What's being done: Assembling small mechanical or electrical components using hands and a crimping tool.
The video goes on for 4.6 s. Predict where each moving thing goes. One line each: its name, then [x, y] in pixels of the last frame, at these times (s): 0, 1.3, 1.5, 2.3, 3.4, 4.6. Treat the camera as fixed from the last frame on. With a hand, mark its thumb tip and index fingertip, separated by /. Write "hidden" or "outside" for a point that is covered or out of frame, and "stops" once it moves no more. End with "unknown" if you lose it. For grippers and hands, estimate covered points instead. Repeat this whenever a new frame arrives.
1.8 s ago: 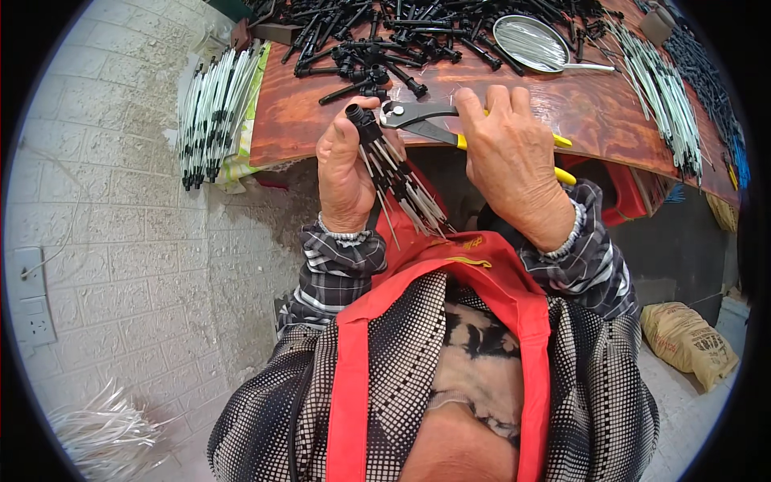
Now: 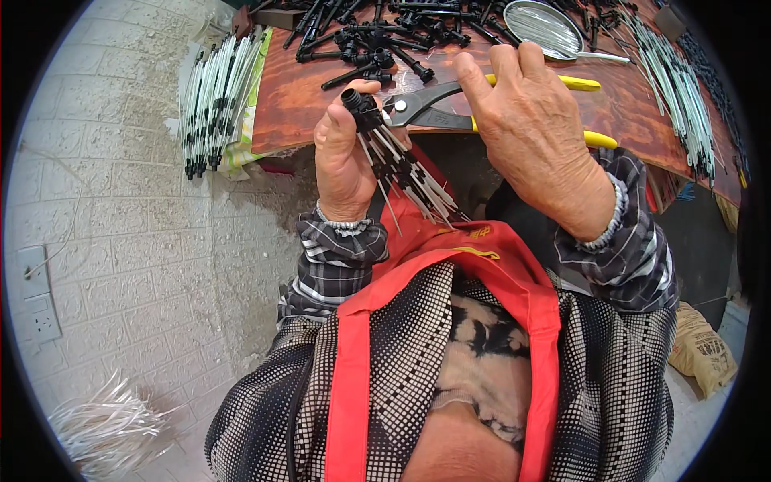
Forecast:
yellow-handled end-cutting pliers: [482, 104] [482, 103] [523, 81] [538, 74] stops
umbrella rib assembly with black hub: [401, 160] [388, 155] [390, 155] [390, 155] [402, 175] [410, 174]
left hand: [321, 106]/[372, 85] [305, 104]/[346, 77] [304, 104]/[352, 76] [315, 103]/[362, 77] [319, 125]/[386, 100] [335, 134]/[401, 77]
right hand: [501, 100]/[470, 55] [491, 107]/[483, 87] [522, 84]/[521, 62] [394, 124]/[399, 109] [398, 145]/[409, 134] [420, 140]/[415, 125]

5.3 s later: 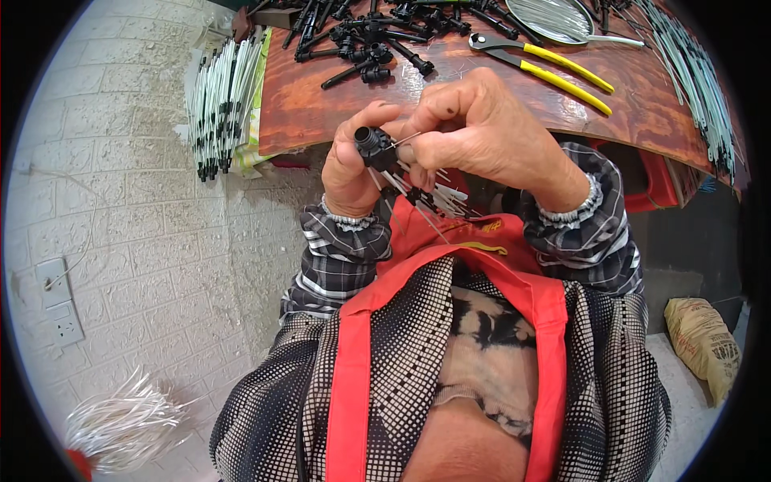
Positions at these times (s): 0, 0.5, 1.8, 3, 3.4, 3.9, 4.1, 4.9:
yellow-handled end-cutting pliers: [536, 61] [536, 61] [536, 61] [536, 61] [536, 61] [532, 74] [544, 91] [490, 116]
umbrella rib assembly with black hub: [410, 182] [411, 184] [412, 176] [402, 176] [398, 182] [396, 179] [396, 172] [408, 168]
left hand: [319, 158]/[392, 101] [319, 163]/[391, 114] [346, 139]/[406, 120] [314, 150]/[389, 134] [318, 160]/[392, 142] [328, 144]/[396, 127] [330, 132]/[396, 112] [353, 120]/[410, 80]
right hand: [417, 152]/[416, 156] [408, 144]/[412, 150] [426, 118]/[440, 119] [436, 170]/[428, 155] [485, 114]/[483, 96] [535, 73]/[545, 63] [546, 96]/[527, 91] [526, 105]/[481, 57]

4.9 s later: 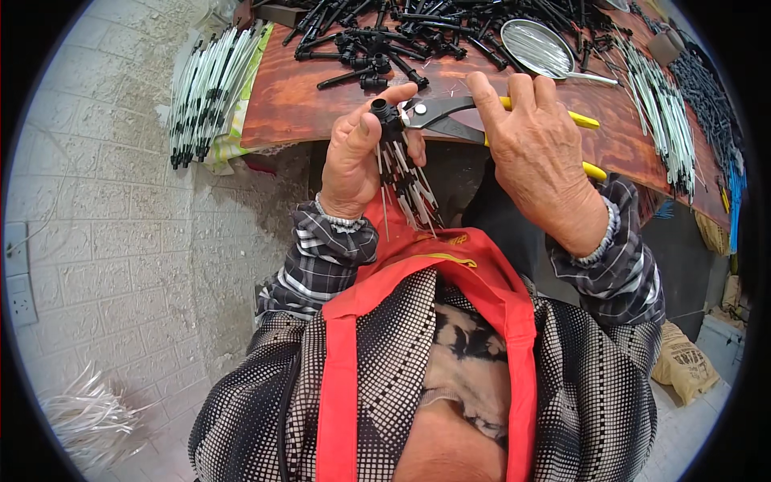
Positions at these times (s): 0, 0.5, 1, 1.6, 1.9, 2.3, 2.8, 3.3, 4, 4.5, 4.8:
yellow-handled end-cutting pliers: [494, 123] [491, 118] [486, 117] [457, 113] [465, 112] [470, 112] [488, 107] [512, 154] [517, 135] [508, 145] [517, 133]
umbrella rib assembly with black hub: [402, 167] [402, 165] [401, 162] [390, 152] [390, 155] [393, 159] [395, 167] [412, 180] stops
right hand: [511, 124]/[482, 78] [508, 119]/[482, 76] [502, 116]/[482, 80] [469, 123]/[459, 88] [477, 125]/[454, 84] [480, 122]/[449, 72] [496, 110]/[472, 85] [534, 214]/[497, 196] [527, 171]/[490, 128] [527, 201]/[497, 151] [529, 175]/[521, 108]

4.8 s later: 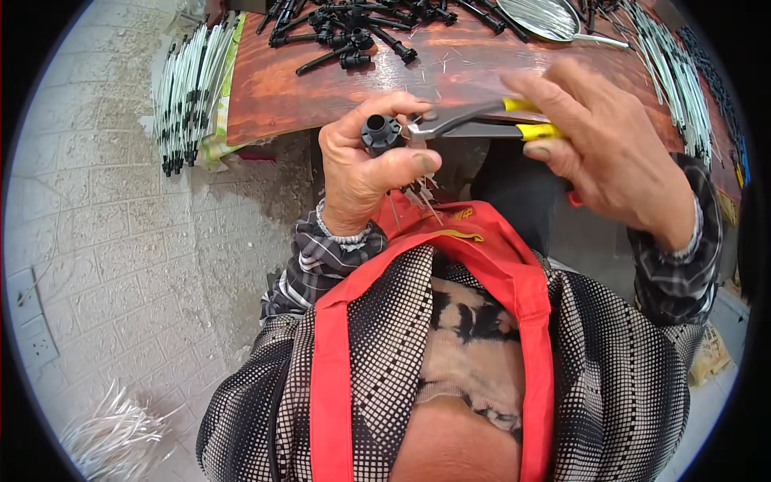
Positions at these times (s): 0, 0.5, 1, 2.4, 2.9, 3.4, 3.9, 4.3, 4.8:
yellow-handled end-cutting pliers: [516, 119] [511, 137] [514, 163] [534, 139] [533, 110] [522, 113] [530, 162] [527, 192] [502, 141]
umbrella rib assembly with black hub: [398, 164] [403, 169] [410, 171] [418, 169] [423, 165] [419, 179] [424, 189] [427, 199] [410, 179]
left hand: [433, 162]/[420, 111] [439, 171]/[429, 119] [445, 178]/[442, 123] [368, 126]/[421, 104] [384, 127]/[438, 103] [395, 157]/[440, 119] [441, 229]/[448, 127] [398, 226]/[455, 129] [322, 143]/[431, 104]
right hand: [534, 156]/[521, 80] [523, 183]/[516, 115] [543, 199]/[518, 135] [579, 149]/[582, 130] [563, 118]/[551, 93] [554, 119]/[538, 91] [565, 219]/[558, 207] [553, 249]/[550, 247] [536, 160]/[542, 142]

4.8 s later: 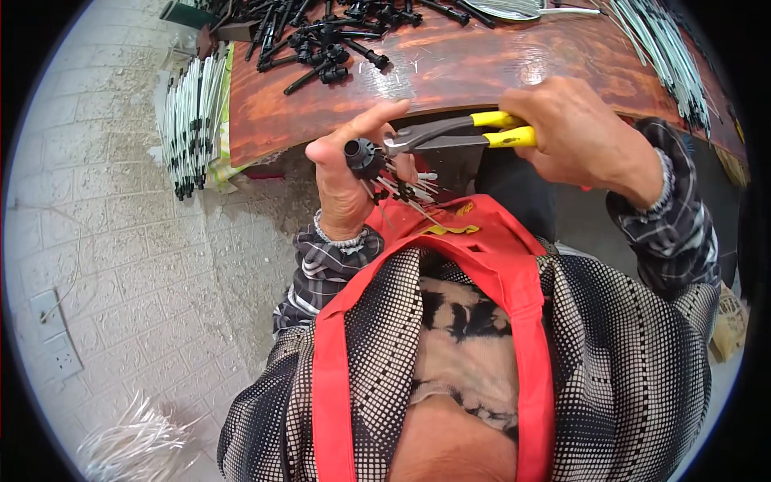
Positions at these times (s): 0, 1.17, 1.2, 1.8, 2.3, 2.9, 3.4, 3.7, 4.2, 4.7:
yellow-handled end-cutting pliers: [482, 129] [463, 107] [461, 109] [438, 100] [345, 77] [336, 80] [338, 87] [339, 92] [317, 83] [320, 58]
umbrella rib assembly with black hub: [388, 177] [389, 170] [386, 171] [367, 171] [368, 172] [367, 174] [364, 174] [364, 172] [356, 171] [356, 172]
left hand: [297, 155]/[404, 104] [287, 128]/[389, 88] [280, 128]/[384, 86] [244, 137]/[362, 77] [247, 130]/[365, 78] [242, 133]/[366, 85] [236, 135]/[360, 87] [231, 132]/[354, 84] [234, 136]/[353, 89] [229, 132]/[347, 69]
right hand: [519, 142]/[522, 124] [508, 93]/[507, 82] [504, 97]/[504, 85] [424, 124]/[431, 114] [358, 121]/[349, 108] [352, 127]/[330, 112] [344, 125]/[324, 113] [337, 116]/[326, 109] [325, 115]/[316, 110] [319, 122]/[317, 113]

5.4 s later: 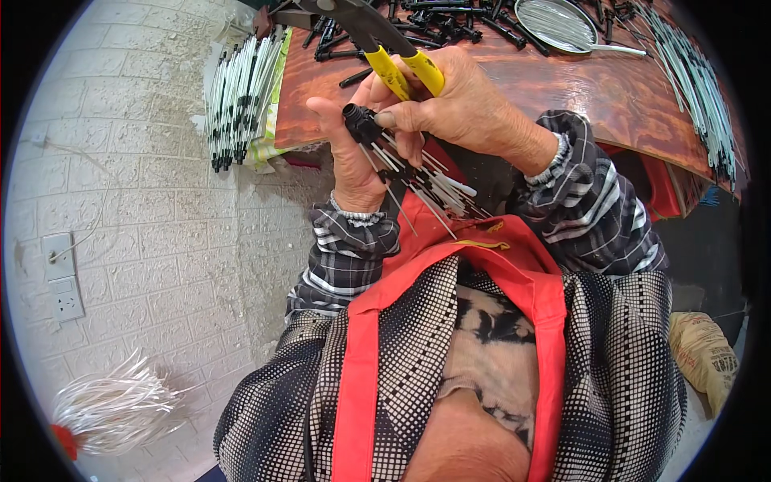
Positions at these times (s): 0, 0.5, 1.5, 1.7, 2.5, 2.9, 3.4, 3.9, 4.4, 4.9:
yellow-handled end-cutting pliers: [393, 60] [390, 62] [380, 61] [434, 36] [464, 141] [469, 137] [474, 108] [401, 90] [386, 120] [462, 54]
umbrella rib assembly with black hub: [406, 170] [408, 168] [403, 167] [400, 165] [405, 170] [398, 164] [396, 161] [403, 158] [409, 165] [404, 153]
left hand: [293, 108]/[412, 74] [294, 109]/[407, 77] [287, 107]/[399, 69] [284, 112]/[391, 61] [431, 149]/[398, 78] [412, 142]/[394, 113] [415, 147]/[401, 124] [419, 135]/[404, 111] [408, 114]/[395, 101] [418, 133]/[405, 107]
right hand: [381, 115]/[379, 110] [379, 113]/[379, 110] [369, 109]/[375, 111] [402, 109]/[406, 103] [425, 191]/[424, 164] [445, 174]/[446, 156] [483, 135]/[476, 104] [398, 122]/[399, 101] [399, 106]/[387, 90] [450, 108]/[445, 88]

